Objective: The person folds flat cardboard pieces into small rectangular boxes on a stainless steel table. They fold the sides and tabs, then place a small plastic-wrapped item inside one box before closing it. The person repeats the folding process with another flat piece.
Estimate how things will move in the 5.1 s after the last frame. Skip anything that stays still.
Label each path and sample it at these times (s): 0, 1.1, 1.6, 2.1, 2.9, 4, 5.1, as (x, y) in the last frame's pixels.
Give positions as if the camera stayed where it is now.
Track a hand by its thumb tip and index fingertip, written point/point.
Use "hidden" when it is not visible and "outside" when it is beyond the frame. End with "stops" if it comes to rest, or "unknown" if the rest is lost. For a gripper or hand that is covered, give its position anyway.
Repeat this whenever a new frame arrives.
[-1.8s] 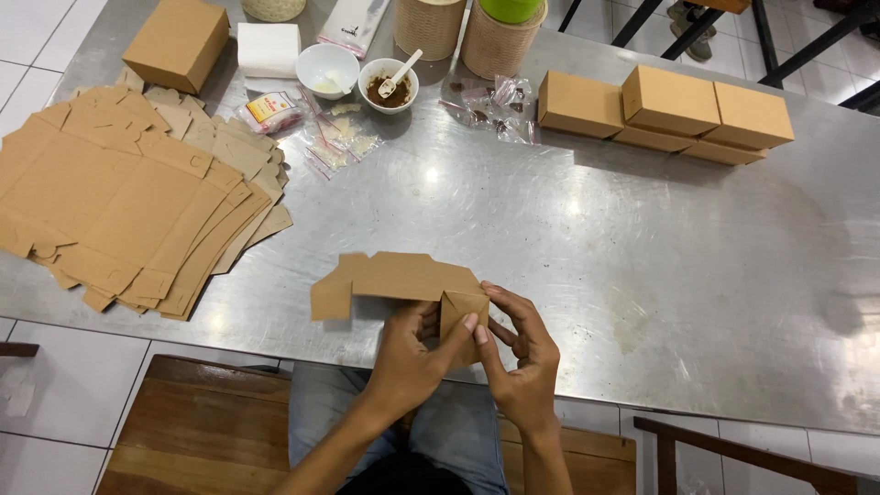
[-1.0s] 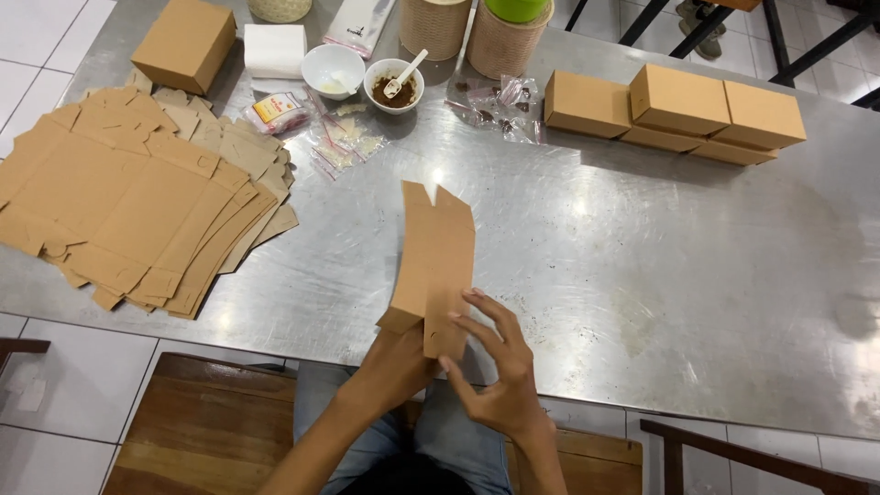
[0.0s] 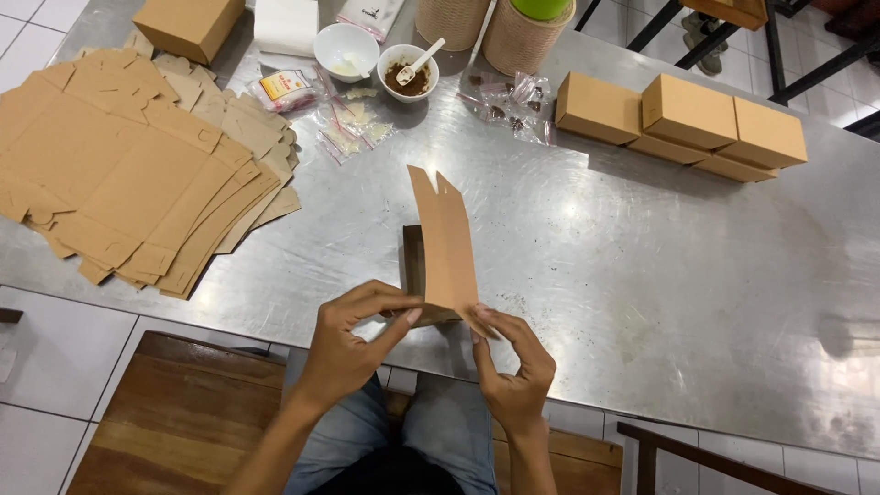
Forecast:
folded brown cardboard box: (443, 254) (412, 285) (399, 311) (399, 313) (395, 303) (433, 335) (467, 271)
left hand: (416, 314)/(425, 300) (469, 345)/(470, 332) (468, 345)/(471, 331) (468, 351)/(474, 331) (464, 337)/(460, 322) (381, 375)/(331, 340) (417, 334)/(421, 326)
right hand: (476, 332)/(480, 312) (491, 345)/(493, 336) (492, 338)/(486, 329) (488, 338)/(485, 332) (476, 345)/(471, 321) (504, 297)/(503, 287) (469, 322)/(476, 317)

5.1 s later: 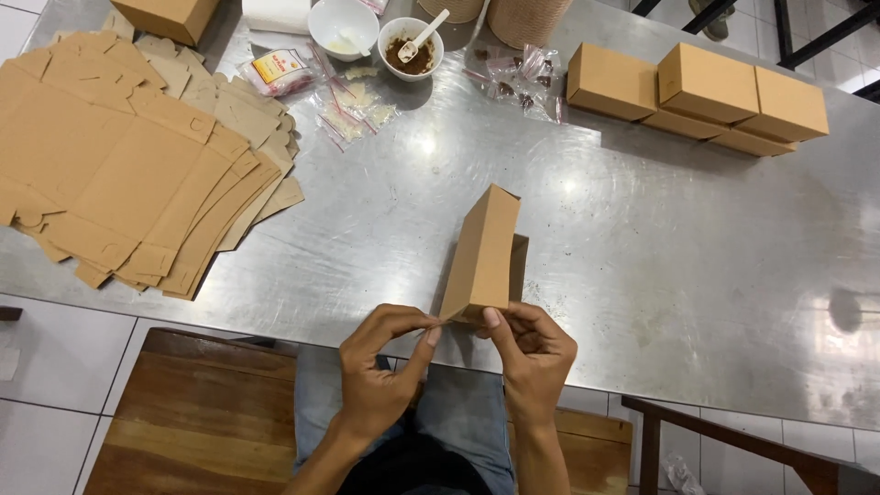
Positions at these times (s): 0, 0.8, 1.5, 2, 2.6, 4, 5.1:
folded brown cardboard box: (484, 261) (505, 276) (516, 296) (477, 298) (457, 272) (447, 231) (443, 241)
small clear packet of dark paste: hidden hidden hidden hidden hidden (546, 108) (421, 307)
left hand: (435, 330)/(439, 321) (453, 331)/(452, 323) (468, 342)/(457, 321) (416, 276)/(418, 264) (419, 233)/(404, 217) (421, 231)/(399, 168) (406, 226)/(401, 166)
right hand: (488, 313)/(493, 307) (471, 332)/(472, 324) (471, 340)/(470, 335) (440, 353)/(437, 329) (423, 352)/(412, 345) (568, 109)/(571, 104) (418, 308)/(416, 293)

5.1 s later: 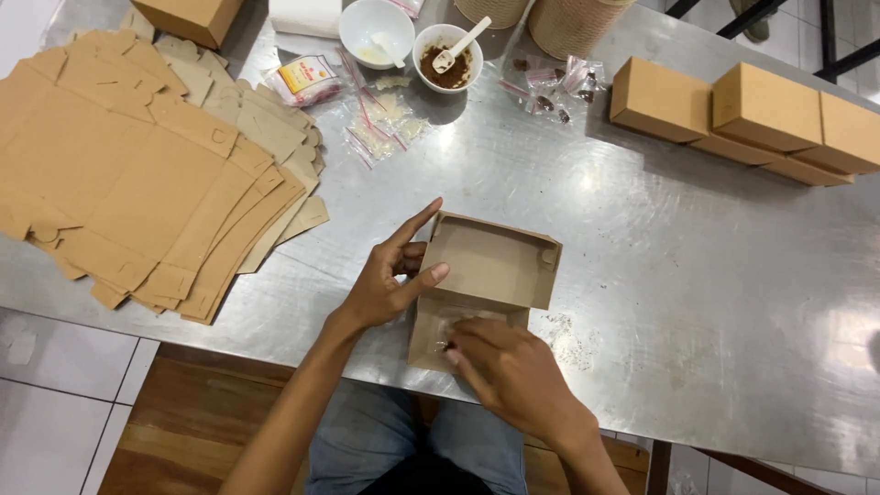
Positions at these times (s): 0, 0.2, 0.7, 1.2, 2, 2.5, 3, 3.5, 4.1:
folded brown cardboard box: (481, 286) (481, 282) (478, 297) (472, 295) (468, 315) (486, 298) (486, 301) (485, 311) (507, 322)
small clear packet of pale filling: hidden hidden hidden (375, 125) (449, 286) (450, 332) (434, 347) (440, 351) (457, 337)
left hand: (443, 269)/(439, 200) (443, 267)/(439, 199) (446, 268)/(440, 202) (442, 266)/(439, 209) (442, 268)/(440, 216) (445, 268)/(447, 213) (444, 268)/(447, 215) (443, 263)/(445, 212) (479, 424)/(410, 301)
right hand: (450, 355)/(448, 335) (444, 359)/(447, 343) (423, 161)/(418, 152) (395, 116)/(393, 108) (462, 307)/(455, 263) (447, 346)/(441, 328) (437, 364)/(434, 336) (532, 328)/(540, 309) (583, 333)/(595, 303)

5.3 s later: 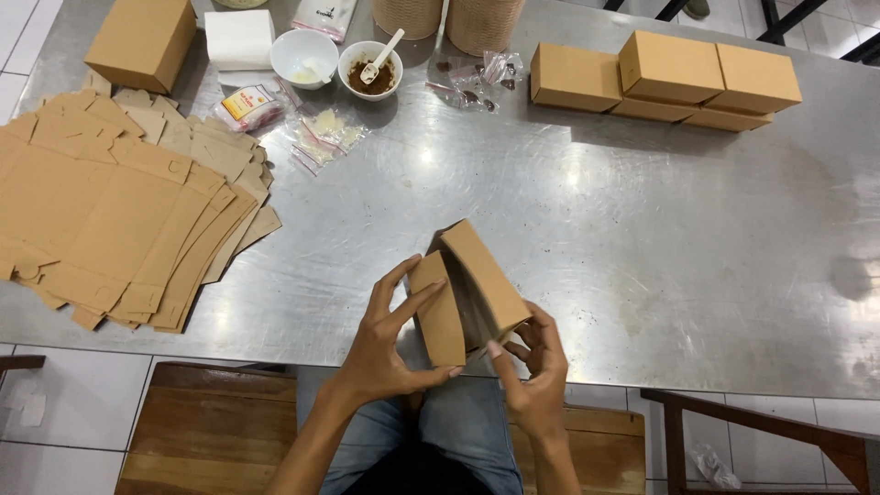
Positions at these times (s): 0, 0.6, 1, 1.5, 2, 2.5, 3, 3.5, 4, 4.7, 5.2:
folded brown cardboard box: (465, 294) (451, 299) (443, 268) (442, 264) (437, 256) (555, 113) (585, 50) stops
flat die-cut cardboard sheet: (85, 220) (85, 220) (85, 220) (85, 220) (85, 220) (85, 220) (85, 220) (85, 220) (85, 220) (85, 220) (93, 203)
left hand: (460, 370)/(441, 281) (462, 360)/(441, 274) (451, 334)/(389, 253) (468, 248)/(448, 212) (455, 249)/(438, 198) (389, 294)/(374, 247) unknown
right hand: (492, 345)/(518, 302) (471, 362)/(493, 317) (481, 329)/(480, 288) (420, 310)/(456, 224) (412, 292)/(450, 227) (552, 161)/(566, 77) (582, 85)/(584, 18) (510, 123)/(531, 10) (270, 272)/(245, 239) (194, 272)/(161, 264) (166, 259)/(163, 258)

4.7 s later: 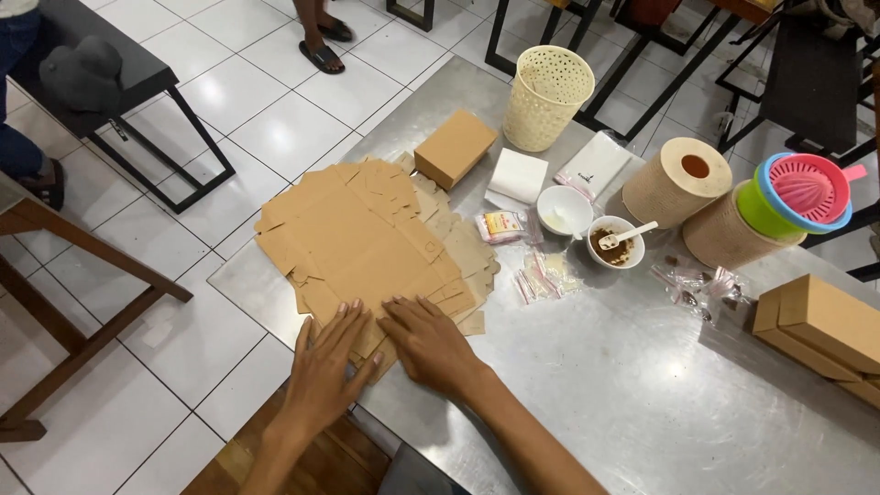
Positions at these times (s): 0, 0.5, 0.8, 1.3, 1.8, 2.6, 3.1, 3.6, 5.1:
flat die-cut cardboard sheet: (357, 250) (356, 249) (361, 255) (458, 332) (529, 390) (529, 396) (526, 394) (520, 386) (518, 382)
left hand: (379, 355)/(367, 309) (366, 348)/(343, 302) (356, 359)/(324, 311) (512, 421)/(500, 375) (663, 446)/(683, 376) (664, 421)/(674, 358) (662, 418)/(669, 386) (653, 420)/(677, 370) (634, 464)/(675, 361)
right hand: (395, 339)/(376, 319) (387, 321)/(387, 320) (401, 316)/(404, 326) (598, 360)/(597, 349) (706, 421)/(704, 408) (702, 404)/(717, 393) (708, 398)/(699, 398) (673, 410)/(678, 389) (659, 402)/(674, 370)

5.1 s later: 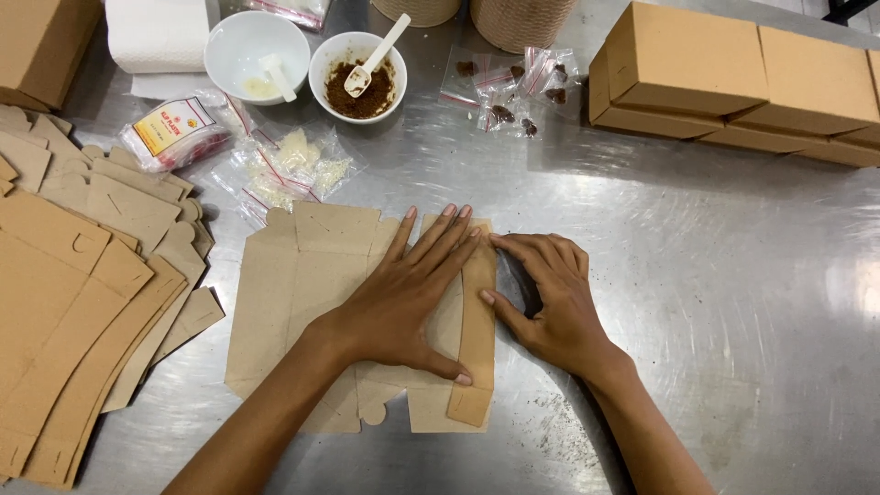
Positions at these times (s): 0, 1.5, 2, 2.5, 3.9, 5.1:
flat die-cut cardboard sheet: (363, 316) (364, 320) (362, 320) (363, 322) (362, 332) (434, 274)
left hand: (473, 389)/(483, 231) (475, 390)/(482, 228) (473, 391)/(478, 225) (473, 391)/(481, 226) (488, 349)/(473, 219) outside
right hand: (483, 294)/(491, 239) (480, 334)/(495, 232) (491, 276)/(502, 224) (489, 298)/(502, 227) (485, 382)/(495, 264) (597, 272)/(588, 265)

